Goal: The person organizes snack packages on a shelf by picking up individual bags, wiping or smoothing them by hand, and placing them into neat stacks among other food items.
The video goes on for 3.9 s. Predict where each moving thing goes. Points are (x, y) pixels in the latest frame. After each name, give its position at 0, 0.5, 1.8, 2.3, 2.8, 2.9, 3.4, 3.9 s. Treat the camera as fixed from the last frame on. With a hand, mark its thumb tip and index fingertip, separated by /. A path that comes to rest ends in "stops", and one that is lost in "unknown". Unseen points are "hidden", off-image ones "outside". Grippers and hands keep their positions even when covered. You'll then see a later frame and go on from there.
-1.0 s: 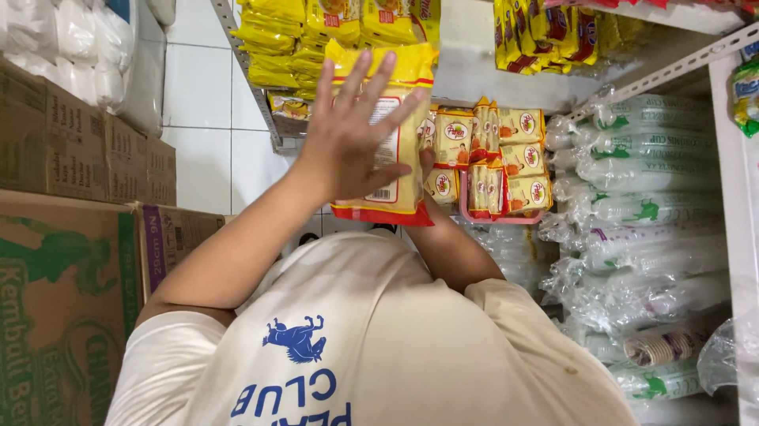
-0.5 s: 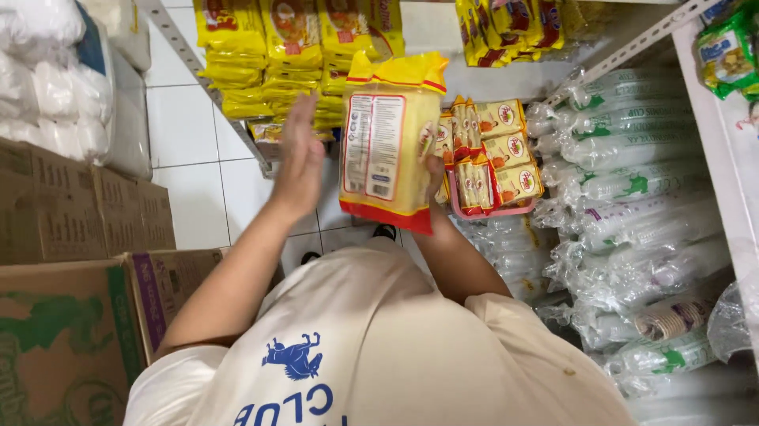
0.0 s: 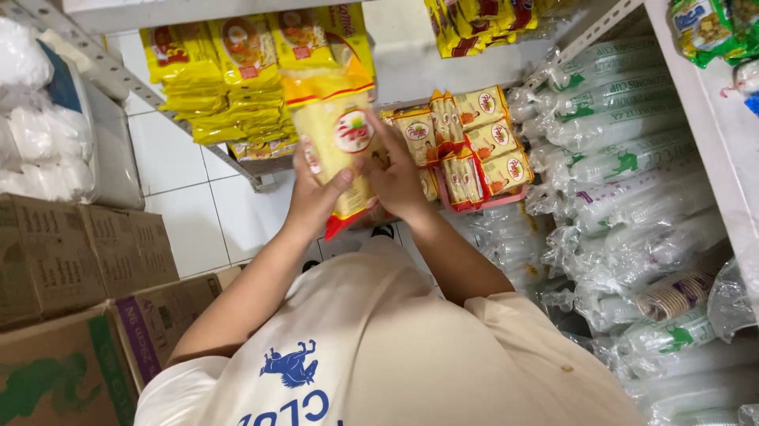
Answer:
yellow and red Panen noodle bag: (339, 148) (331, 70) hidden outside hidden hidden hidden hidden
left hand: (348, 169)/(315, 132) (328, 96)/(308, 67) unknown
right hand: (360, 158)/(369, 112) (406, 105)/(395, 61) outside outside (405, 117)/(399, 115) (410, 139)/(406, 139) (425, 172)/(431, 159) (429, 170)/(437, 160)

